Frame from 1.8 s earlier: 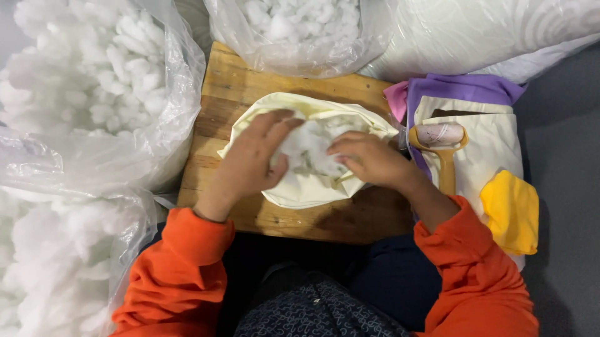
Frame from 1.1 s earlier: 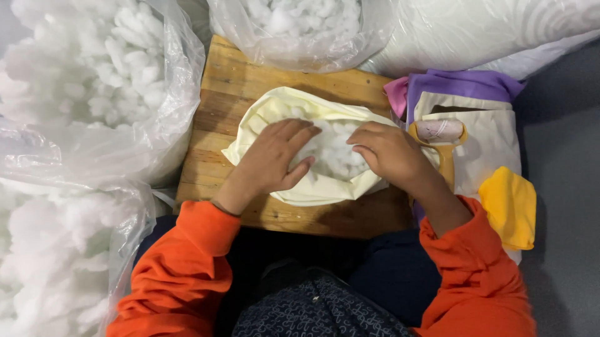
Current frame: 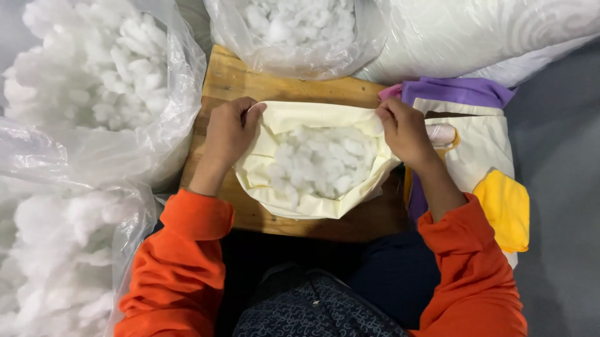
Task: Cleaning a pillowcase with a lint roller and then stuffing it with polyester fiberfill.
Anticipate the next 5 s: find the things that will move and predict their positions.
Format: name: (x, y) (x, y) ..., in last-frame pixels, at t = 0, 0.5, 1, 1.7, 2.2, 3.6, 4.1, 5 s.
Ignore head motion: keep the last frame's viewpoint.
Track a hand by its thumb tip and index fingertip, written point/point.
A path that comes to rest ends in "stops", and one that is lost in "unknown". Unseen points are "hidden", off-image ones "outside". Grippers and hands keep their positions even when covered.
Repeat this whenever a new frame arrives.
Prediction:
cream pillowcase: (317, 157) (314, 150) (310, 157) (310, 144) (310, 143) (316, 155) (313, 152) (325, 149)
loose white fiberfill stuffing: (321, 161) (329, 144) (314, 154) (321, 142) (316, 138) (316, 159) (325, 151) (332, 143)
left hand: (260, 108)/(259, 115) (246, 117)/(255, 106) (282, 156)/(290, 145) (296, 159)/(295, 131) (304, 189)/(312, 176) (290, 166)/(282, 135) (302, 187)/(307, 174) (282, 166)/(280, 157)
right hand: (377, 107)/(378, 113) (311, 173)/(308, 165) (339, 182)/(326, 152) (342, 183)/(332, 180) (327, 164)/(310, 150) (346, 189)/(337, 174) (352, 149)/(346, 114) (299, 181)/(294, 172)

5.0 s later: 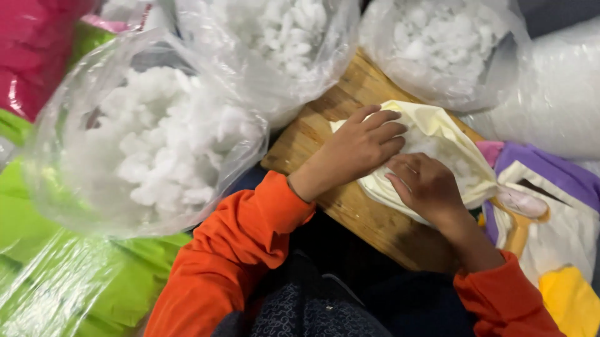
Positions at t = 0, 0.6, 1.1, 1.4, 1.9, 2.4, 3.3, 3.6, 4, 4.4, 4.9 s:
large handful of white fiberfill: hidden (169, 159) (188, 146) (190, 126) (468, 159) (445, 161) (433, 162) (449, 163) (422, 170) (454, 156) (444, 163)
small white fiberfill tuft: hidden hidden hidden hidden hidden hidden hidden hidden (411, 212) (465, 257) (465, 257)
left hand: (401, 149)/(401, 142) (189, 203)/(130, 130) (208, 172)/(157, 92) (202, 142)/(155, 81) (483, 181)/(478, 147) (407, 158)/(421, 148) (331, 184)/(328, 174) (411, 170)/(426, 142) (402, 172)/(423, 153) (421, 191)/(454, 124) (414, 163)/(393, 163)
right hand: (391, 176)/(392, 165) (199, 189)/(157, 120) (184, 151)/(196, 141) (201, 112)/(206, 106) (491, 150)/(518, 161) (460, 175)/(482, 138) (452, 183)/(473, 144) (463, 191)/(495, 146) (424, 177)/(425, 158) (474, 163)/(494, 146) (485, 169)/(503, 148)

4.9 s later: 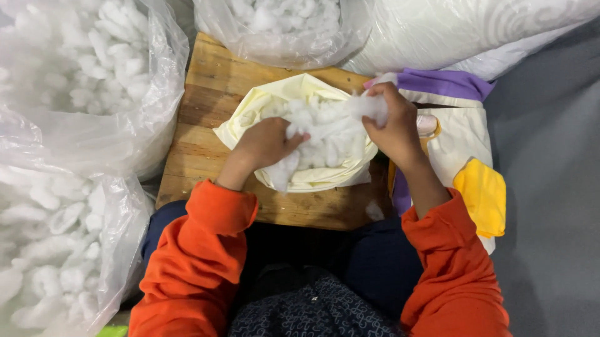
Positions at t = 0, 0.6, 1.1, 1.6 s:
left hand: (302, 138)/(288, 144) (312, 143)/(304, 129) (301, 137)/(303, 128) (312, 150)/(319, 125)
right hand: (364, 117)/(368, 93) (337, 141)/(331, 125) (376, 222)/(379, 209) (355, 134)/(367, 132)

